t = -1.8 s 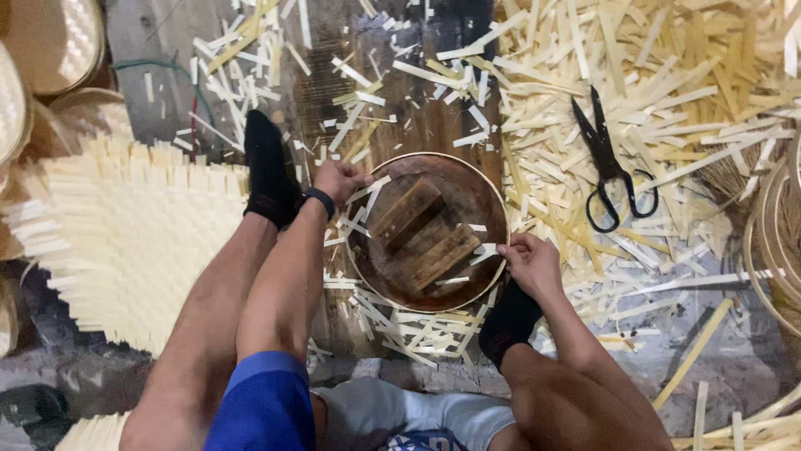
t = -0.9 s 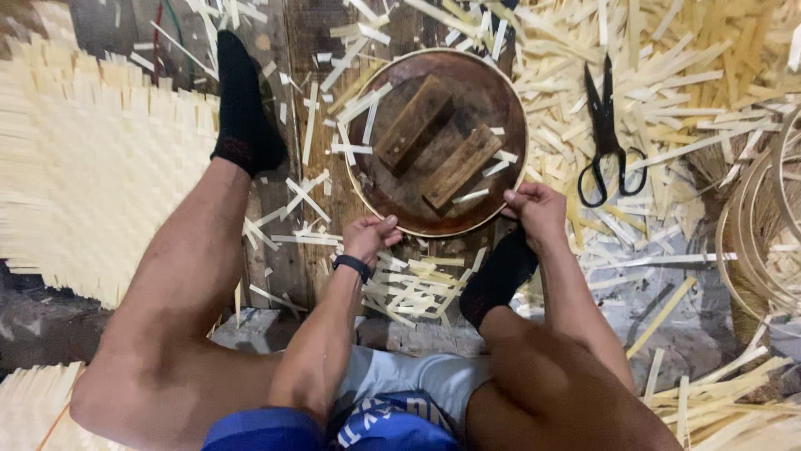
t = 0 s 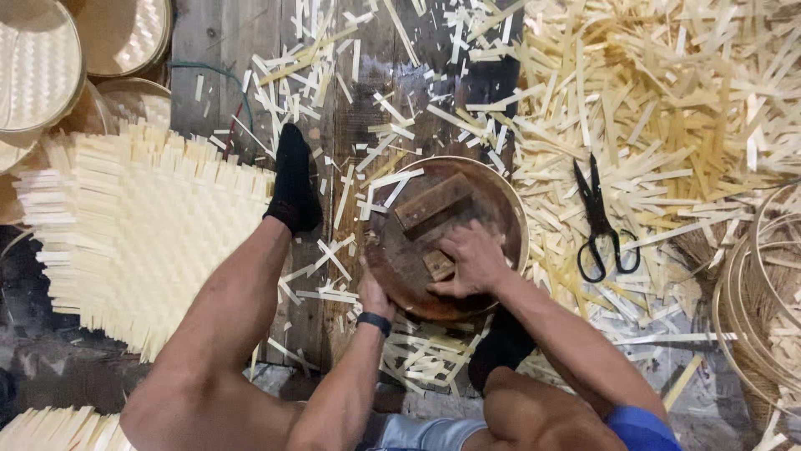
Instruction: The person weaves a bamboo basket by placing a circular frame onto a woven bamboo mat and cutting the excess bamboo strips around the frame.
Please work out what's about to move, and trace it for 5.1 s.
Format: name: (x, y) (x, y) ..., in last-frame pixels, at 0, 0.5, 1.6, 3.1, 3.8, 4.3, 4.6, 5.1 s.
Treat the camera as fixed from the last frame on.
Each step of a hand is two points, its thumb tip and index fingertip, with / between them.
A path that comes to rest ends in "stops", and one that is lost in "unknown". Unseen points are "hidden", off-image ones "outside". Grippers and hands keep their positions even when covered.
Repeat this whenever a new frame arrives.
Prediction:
round wooden mold with two handles: (444, 241) (479, 246) (496, 222) hidden hidden hidden hidden hidden
round woven bamboo tray: (448, 234) (416, 139) outside stops
square woven bamboo mat: (150, 232) (150, 232) (182, 240) (458, 199) (457, 189) (456, 189) (451, 195) (462, 190)
left hand: (364, 263)/(378, 262) (381, 209)/(393, 216) (274, 290)/(259, 282) (421, 261)/(391, 224) (416, 248)/(384, 213) (437, 280)/(464, 252) (435, 299)/(458, 251) (450, 296)/(475, 249)
right hand: (437, 290)/(442, 248) (496, 303)/(509, 263) (552, 271)/(535, 263) (539, 262)/(541, 261) (511, 254)/(539, 228) (514, 249)/(542, 223) (512, 245)/(541, 220) (678, 257)/(710, 247)

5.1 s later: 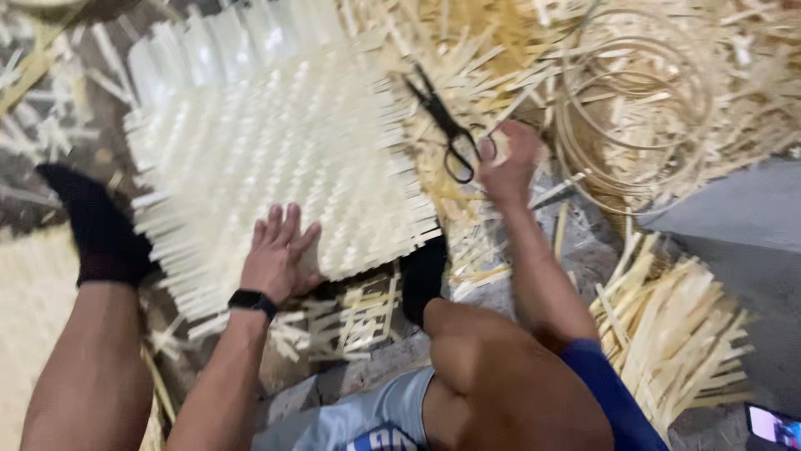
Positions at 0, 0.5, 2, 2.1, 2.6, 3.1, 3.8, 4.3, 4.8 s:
thin bamboo hoop: (632, 78) (660, 86) (282, 263) (280, 262) (325, 254) (268, 183) (256, 199) (259, 202) (262, 205)
left hand: (318, 280)/(317, 223) (327, 279)/(315, 228) (10, 196)/(89, 192) (39, 208)/(89, 233) (97, 175)/(132, 211) (29, 212)/(111, 200) (76, 246)/(142, 281) (90, 256)/(137, 264) (81, 216)/(123, 241)
right hand: (482, 146)/(499, 127) (636, 144)/(628, 134) (453, 82)/(423, 107) (438, 75)/(426, 115) (490, 89)/(480, 147) (503, 85)/(468, 143) (481, 108)/(449, 142) (463, 113)/(421, 114) (443, 116)/(405, 113)

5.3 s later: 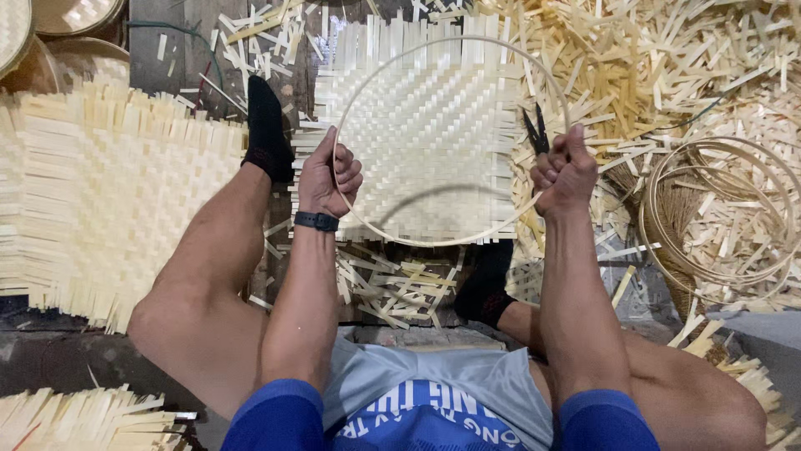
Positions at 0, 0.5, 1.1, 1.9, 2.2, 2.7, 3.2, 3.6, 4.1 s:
thin bamboo hoop: (451, 140) (430, 132) (414, 157) (417, 161) (414, 165) (406, 165) (415, 153) stops
left hand: (328, 129)/(337, 156) (322, 147)/(337, 159) (341, 169)/(332, 162) (348, 173)/(344, 170) (347, 177)/(342, 171) (343, 170)/(335, 168) (399, 91)/(400, 90) (398, 94)/(403, 88) (409, 84)/(398, 103)
right hand: (584, 123)/(558, 146) (532, 142)/(517, 142) (489, 161)/(492, 156) (489, 163)/(492, 158) (487, 163)/(492, 159) (461, 167)/(481, 150) (386, 236)/(384, 191) (389, 219)/(385, 177) (431, 88)/(435, 102)

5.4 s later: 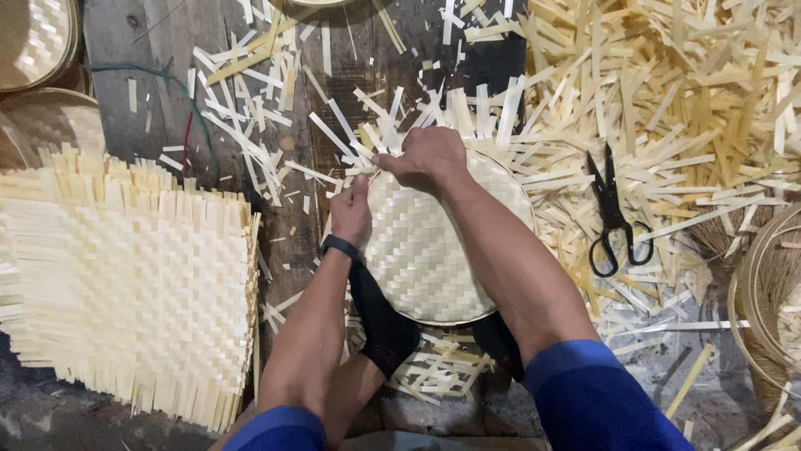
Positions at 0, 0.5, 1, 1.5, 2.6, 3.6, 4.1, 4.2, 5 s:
square woven bamboo mat: (438, 225) (386, 206) (418, 218) (456, 202) (467, 246) (455, 240) stops
thin bamboo hoop: (442, 232) (387, 207) (417, 217) (452, 204) hidden hidden hidden hidden hidden
left hand: (362, 178)/(365, 203) (306, 177)/(304, 179) (333, 200)/(329, 195) (291, 212)/(309, 194) (515, 185)/(503, 145) (477, 297)/(476, 257) (476, 299)/(471, 257) stops
right hand: (374, 162)/(415, 165) (544, 175)/(557, 183) (520, 254)/(524, 245) (622, 235)/(576, 221) (522, 214)/(550, 209) (522, 294)/(534, 308) (577, 296)/(577, 300) (569, 301)/(573, 305) (735, 310)/(721, 323)

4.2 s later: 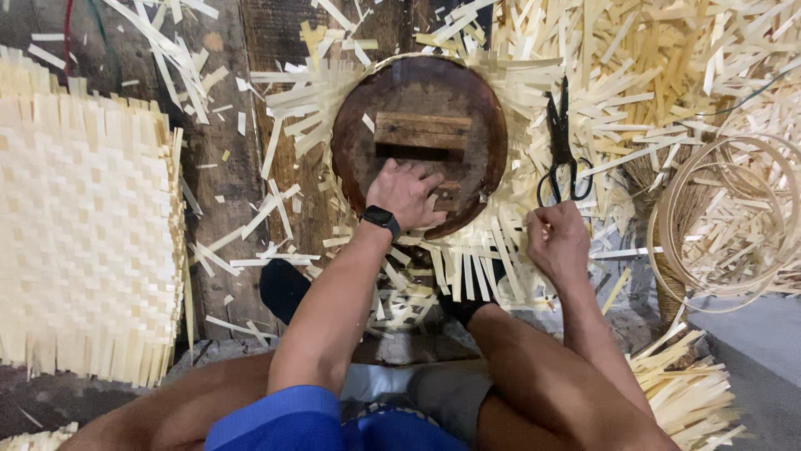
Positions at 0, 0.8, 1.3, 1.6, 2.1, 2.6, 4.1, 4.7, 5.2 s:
round wooden mold with two handles: (419, 147) (420, 148) (441, 158) (432, 157) (417, 152) (417, 150) (421, 156) (420, 156) (425, 151)
square woven bamboo mat: (417, 158) (418, 160) (439, 162) (425, 156) (408, 156) (409, 153) (412, 158) (414, 157) (419, 151)
bunch of long bamboo strips: hidden (659, 284) (682, 203) (637, 99) (559, 91) (668, 92) hidden (426, 104) (448, 97)
left hand: (442, 218)/(437, 176) (437, 216)/(437, 171) (392, 204)/(418, 171) (464, 197)/(457, 139) (449, 195)/(448, 138) (453, 192)/(450, 136) (449, 205)/(447, 141) (270, 173)/(255, 167) (180, 98)/(195, 116)
right hand: (533, 215)/(536, 220) (681, 210)/(666, 225) (679, 199)/(653, 199) (588, 155)/(576, 157) (548, 107)/(543, 111) (605, 130)/(600, 122) (639, 159)/(636, 165) (416, 176)/(421, 185) (428, 160)/(429, 173)

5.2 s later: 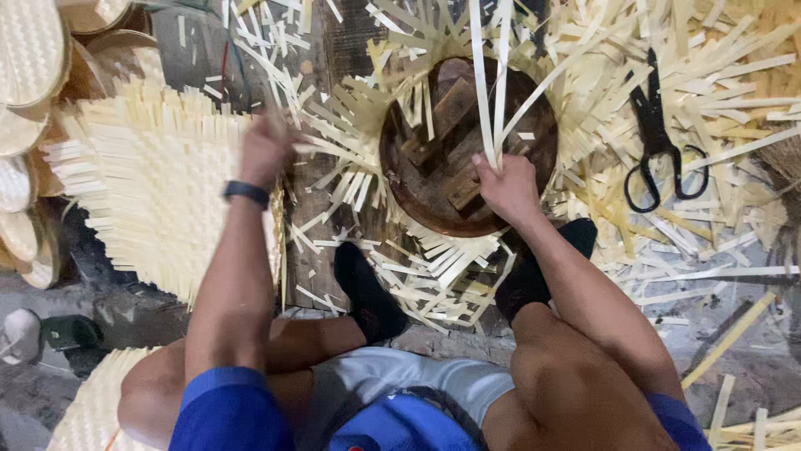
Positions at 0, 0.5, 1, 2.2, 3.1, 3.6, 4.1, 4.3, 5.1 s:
round wooden mold with two handles: (468, 148) (465, 144) (471, 144) (496, 177) (496, 177) (496, 177) (496, 177) (499, 158) (524, 103)
square woven bamboo mat: (459, 148) (457, 147) (463, 147) (484, 177) (484, 177) (484, 177) (484, 177) (486, 154) (511, 103)
black scissors: (657, 142) (657, 142) (657, 142) (657, 142) (657, 142) (657, 142) (657, 142) (657, 142) (652, 169)
bunch of long bamboo strips: (497, 94) (492, 99) (501, 102) (748, 309) outside outside outside hidden hidden
left hand: (279, 116)/(291, 129) (333, 143)/(323, 146) (160, 63)/(173, 77) (489, 206)/(476, 191) (514, 195)/(518, 185) (563, 243)/(562, 206) (463, 156)/(456, 122) (480, 202)/(470, 135) (553, 146)/(521, 81)
right hand: (476, 158)/(481, 172) (472, 158)/(476, 167) (479, 155)/(483, 169) (731, 279)/(722, 281) outside outside outside (662, 325)/(675, 320) (639, 191)/(671, 195)

